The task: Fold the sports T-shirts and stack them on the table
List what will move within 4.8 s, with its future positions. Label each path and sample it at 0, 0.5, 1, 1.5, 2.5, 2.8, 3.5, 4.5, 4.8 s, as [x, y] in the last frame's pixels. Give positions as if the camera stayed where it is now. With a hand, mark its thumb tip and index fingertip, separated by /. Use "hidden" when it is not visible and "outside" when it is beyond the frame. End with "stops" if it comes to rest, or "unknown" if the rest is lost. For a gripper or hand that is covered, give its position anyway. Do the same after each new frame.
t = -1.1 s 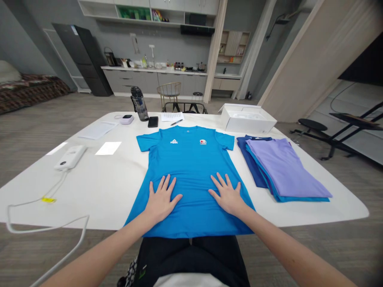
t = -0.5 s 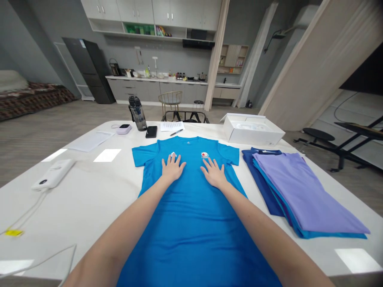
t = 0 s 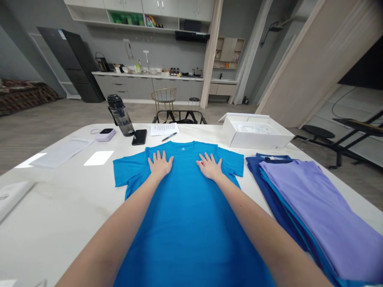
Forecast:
bright blue sports T-shirt: [187, 199] [187, 199] [187, 199] [187, 199] [186, 201] [192, 198] [181, 200] [178, 203] [179, 205]
left hand: [173, 156]/[164, 152] [185, 149]/[179, 144] [185, 148]/[182, 142] [201, 145]/[201, 143] [200, 142]/[201, 143] [198, 140]/[200, 139] [176, 143]/[174, 144] [162, 148]/[161, 148] [169, 157]/[170, 150]
right hand: [197, 161]/[200, 154] [215, 155]/[218, 149] [214, 153]/[218, 148] [220, 152]/[223, 150] [238, 156]/[238, 155] [227, 150]/[234, 154] [184, 150]/[183, 153] [196, 140]/[195, 140] [189, 142]/[190, 139]

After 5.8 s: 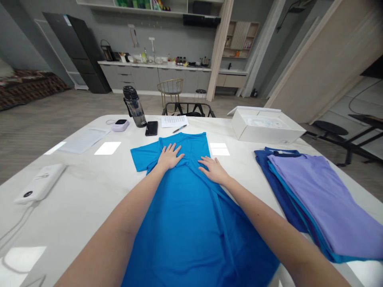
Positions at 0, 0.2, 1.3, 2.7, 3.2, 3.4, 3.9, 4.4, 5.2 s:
bright blue sports T-shirt: [186, 191] [188, 192] [188, 215] [181, 231] [184, 232] [183, 231] [184, 221] [185, 205] [185, 185]
left hand: [184, 154]/[181, 146] [184, 155]/[181, 146] [217, 200]/[221, 198] outside outside outside outside/[218, 282] [173, 164]/[174, 159] [170, 141]/[169, 143]
right hand: [199, 167]/[197, 161] [206, 182]/[204, 172] [258, 235]/[257, 232] outside outside outside [237, 279]/[241, 276] [204, 163]/[205, 160] [203, 131]/[203, 133]

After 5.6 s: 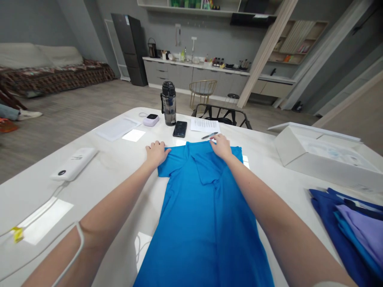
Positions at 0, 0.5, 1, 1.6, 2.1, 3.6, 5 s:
bright blue sports T-shirt: [202, 203] [199, 204] [204, 200] [216, 203] [215, 203] [218, 252] outside
left hand: [170, 149]/[165, 146] [156, 145]/[155, 150] [194, 138]/[190, 142] [215, 152]/[217, 148] [209, 139]/[209, 140] [215, 217]/[216, 210] outside
right hand: [211, 142]/[210, 140] [190, 144]/[190, 144] [201, 139]/[201, 138] [233, 152]/[233, 157] [243, 158]/[245, 160] [229, 213]/[226, 206] outside

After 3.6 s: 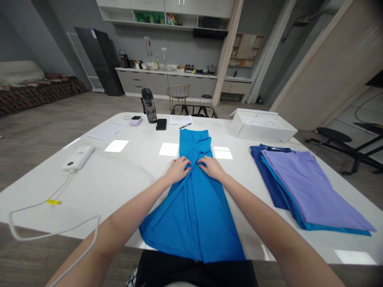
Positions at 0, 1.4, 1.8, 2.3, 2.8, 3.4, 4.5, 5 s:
bright blue sports T-shirt: [195, 187] [199, 189] [201, 186] [202, 187] [202, 187] [202, 179] [197, 151] [196, 147]
left hand: [190, 168]/[191, 165] [200, 252]/[202, 246] [207, 270]/[204, 251] [211, 267]/[212, 261] [171, 232]/[182, 245] [186, 198]/[186, 197] [186, 131]/[188, 131] [186, 123]/[186, 124]
right hand: [199, 165]/[198, 163] [201, 201]/[197, 200] [206, 215]/[200, 213] [211, 222]/[205, 224] [237, 226]/[232, 234] [230, 199]/[228, 199] [207, 134]/[208, 137] [207, 127]/[207, 129]

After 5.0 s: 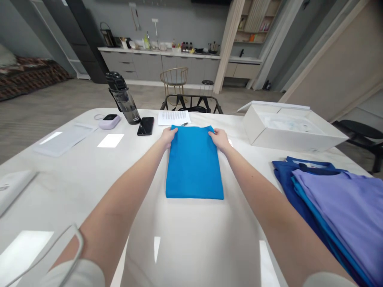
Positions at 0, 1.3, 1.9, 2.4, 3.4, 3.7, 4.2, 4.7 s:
bright blue sports T-shirt: [194, 161] [192, 167] [192, 175] [193, 170] [196, 207] [196, 198] [194, 195] [206, 211]
left hand: [179, 127]/[180, 128] [179, 185]/[173, 171] [176, 198]/[170, 195] [169, 193]/[167, 183] [166, 248]/[162, 213] [173, 181]/[165, 168] [182, 163]/[176, 160] [194, 167]/[198, 162]
right hand: [210, 132]/[209, 134] [209, 179]/[213, 169] [213, 204]/[215, 197] [217, 192]/[220, 186] [223, 241]/[227, 237] [219, 182]/[224, 176] [207, 168]/[212, 168] [243, 180]/[236, 171]

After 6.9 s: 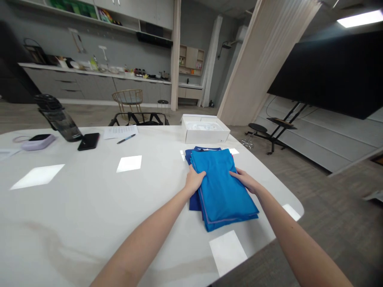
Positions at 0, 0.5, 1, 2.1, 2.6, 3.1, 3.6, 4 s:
bright blue sports T-shirt: [221, 183] [92, 200] outside [63, 188] [140, 210] [144, 221] [144, 211] [146, 210]
stack of folded purple and blue T-shirts: [217, 193] [90, 211] outside outside stops
left hand: [204, 173]/[196, 165] [74, 186]/[69, 180] unknown
right hand: [229, 171]/[226, 168] [117, 186]/[120, 175] [9, 199]/[17, 180] [157, 171]/[157, 174] [152, 205]/[154, 200] [141, 221]/[145, 220] [152, 170]/[157, 171] [153, 162]/[156, 165]

